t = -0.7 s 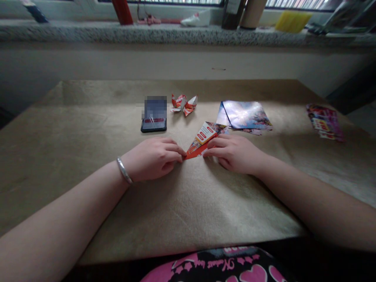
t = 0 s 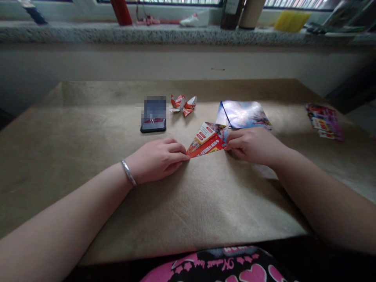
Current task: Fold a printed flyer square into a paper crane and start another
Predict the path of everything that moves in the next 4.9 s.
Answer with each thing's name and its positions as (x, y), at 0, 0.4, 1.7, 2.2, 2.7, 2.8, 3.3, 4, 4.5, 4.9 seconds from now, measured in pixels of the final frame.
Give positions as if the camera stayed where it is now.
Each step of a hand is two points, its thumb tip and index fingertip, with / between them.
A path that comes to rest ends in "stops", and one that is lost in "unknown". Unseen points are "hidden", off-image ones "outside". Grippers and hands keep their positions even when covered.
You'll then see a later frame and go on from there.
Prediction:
colorful printed flyer square: (207, 140) (208, 140) (203, 147) (200, 147) (201, 151) (200, 152) (203, 154) (195, 150) (199, 139) (199, 135)
left hand: (182, 161)/(189, 161) (178, 162)/(180, 166) (191, 163)/(198, 147) (194, 166)/(194, 153) (194, 166)/(195, 132) (194, 165)/(195, 131) (189, 161)/(196, 140) (177, 151)/(181, 148) (177, 148)/(175, 151) (185, 141)/(182, 131)
right hand: (233, 147)/(227, 152) (230, 145)/(228, 145) (224, 141)/(210, 136) (213, 144)/(205, 133) (217, 139)/(209, 137) (221, 134)/(214, 140) (220, 153)/(209, 151) (218, 157)/(207, 153) (221, 148)/(220, 149) (211, 143)/(212, 125)

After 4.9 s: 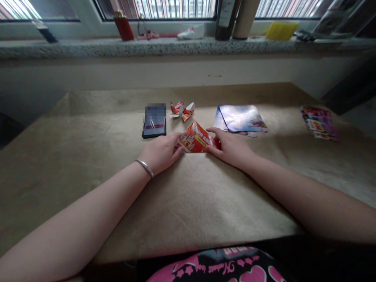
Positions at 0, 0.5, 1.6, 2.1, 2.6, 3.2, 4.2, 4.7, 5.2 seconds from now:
colorful printed flyer square: (196, 140) (196, 142) (197, 148) (196, 149) (195, 150) (195, 143) (193, 144) stops
left hand: (183, 147)/(181, 137) (174, 148)/(185, 139) (183, 156)/(191, 156) (189, 173)/(185, 164) (188, 173)/(182, 165) (195, 169)/(189, 165) (185, 155)/(180, 157) (186, 153)/(180, 156) (185, 152)/(180, 154)
right hand: (207, 147)/(207, 131) (218, 150)/(208, 133) (219, 155)/(214, 158) (215, 163)/(210, 162) (209, 167)/(204, 163) (208, 162)/(204, 162) (211, 156)/(209, 154) (211, 157)/(208, 156) (211, 156)/(201, 155)

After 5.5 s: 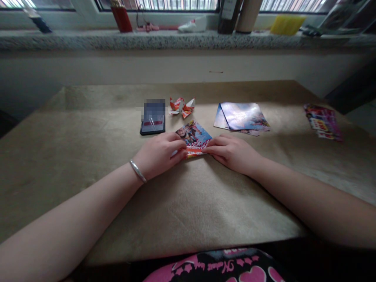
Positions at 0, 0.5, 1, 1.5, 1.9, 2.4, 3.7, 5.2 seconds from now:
left hand: (186, 153)/(185, 149) (188, 154)/(189, 150) (187, 154)/(188, 148) (188, 153)/(188, 147) (188, 153)/(189, 147) (189, 153)/(191, 146) (193, 158)/(196, 145) (195, 166)/(199, 147)
right hand: (212, 153)/(202, 152) (212, 150)/(204, 150) (212, 149)/(205, 149) (211, 149)/(205, 148) (212, 149)/(205, 149) (212, 149)/(206, 149) (215, 148)/(212, 149) (215, 152)/(205, 152)

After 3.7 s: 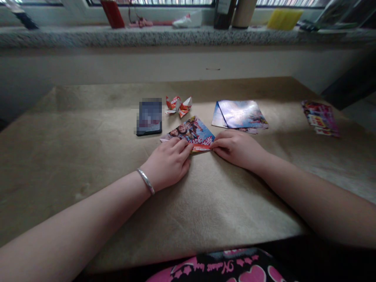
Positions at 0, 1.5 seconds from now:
left hand: (191, 160)/(194, 146) (194, 169)/(198, 149)
right hand: (214, 149)/(211, 150) (214, 154)/(203, 153)

